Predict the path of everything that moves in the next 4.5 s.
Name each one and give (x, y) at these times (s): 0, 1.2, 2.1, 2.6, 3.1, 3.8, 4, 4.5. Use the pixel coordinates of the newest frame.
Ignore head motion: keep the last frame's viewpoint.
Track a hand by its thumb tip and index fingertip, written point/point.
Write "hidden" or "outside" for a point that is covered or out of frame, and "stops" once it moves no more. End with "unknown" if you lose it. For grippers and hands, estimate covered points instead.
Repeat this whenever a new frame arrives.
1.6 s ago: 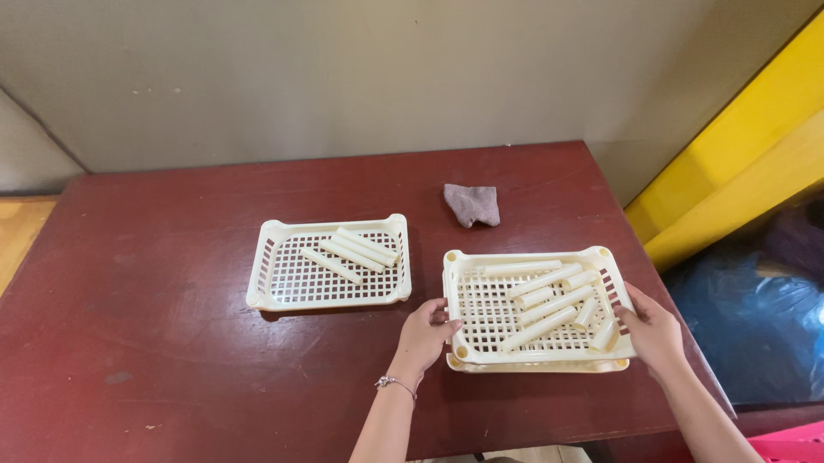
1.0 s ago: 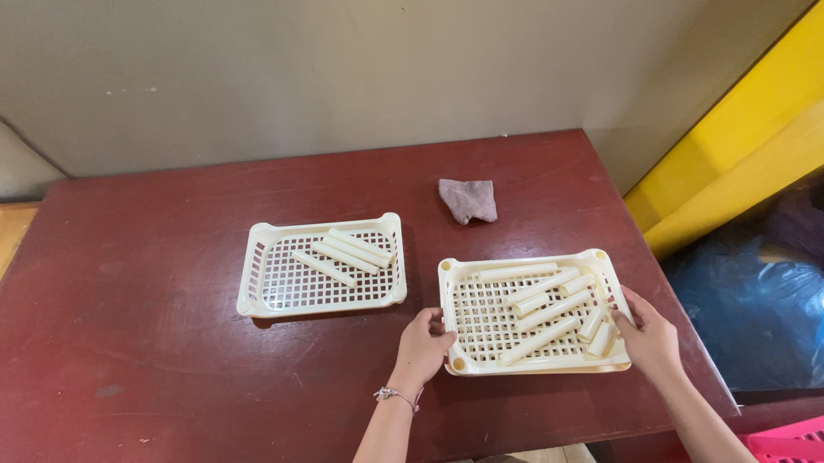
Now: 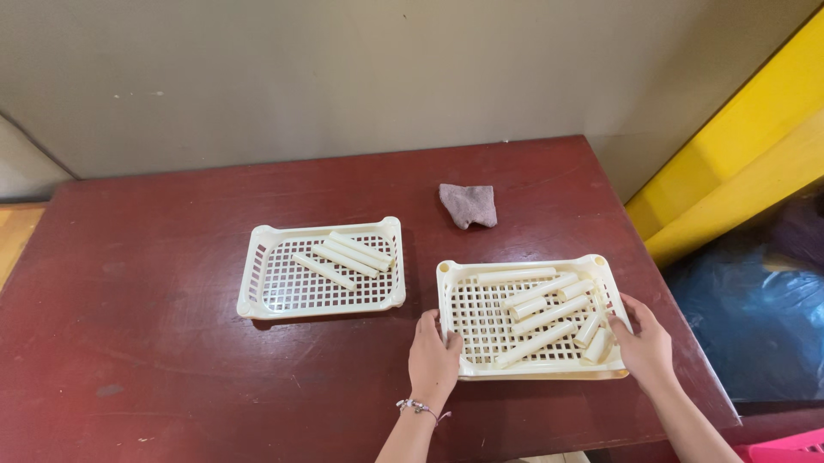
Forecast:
left hand: (455, 332)/(441, 315) (451, 333)/(437, 315) (449, 334)/(439, 319) (448, 335)/(434, 315) (449, 339)/(435, 295) stops
right hand: (611, 317)/(619, 295) (613, 326)/(622, 301) (609, 334)/(620, 318) (604, 339)/(617, 316) (605, 340)/(615, 306) stops

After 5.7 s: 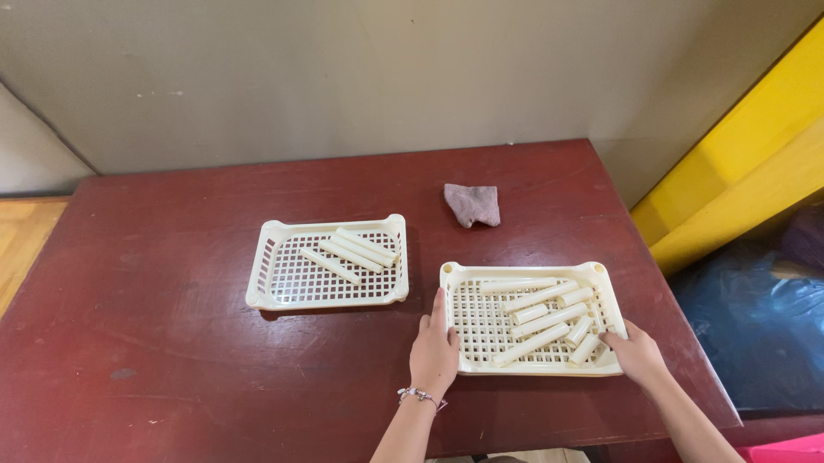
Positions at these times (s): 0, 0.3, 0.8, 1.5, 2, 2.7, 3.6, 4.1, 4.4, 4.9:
cream nested plastic baskets with tubes: (532, 320) (531, 319) (532, 322) (506, 353) (447, 370) (374, 355) (376, 354) (365, 371) (330, 377) (333, 371)
left hand: (451, 332)/(437, 289) (452, 332)/(437, 289) (448, 334)/(432, 292) (422, 380)/(398, 336) (353, 404)/(331, 359) (315, 389)/(276, 354) (319, 391)/(306, 351) (296, 384)/(296, 369) (250, 362)/(239, 338) (245, 358)/(236, 332)
right hand: (605, 335)/(605, 326) (604, 335)/(605, 326) (604, 338)/(605, 328) (585, 362)/(585, 355) (532, 376)/(535, 364) (455, 350)/(466, 306) (445, 347)/(438, 309) (442, 359)/(445, 306) (409, 373)/(411, 318) (374, 355)/(360, 315)

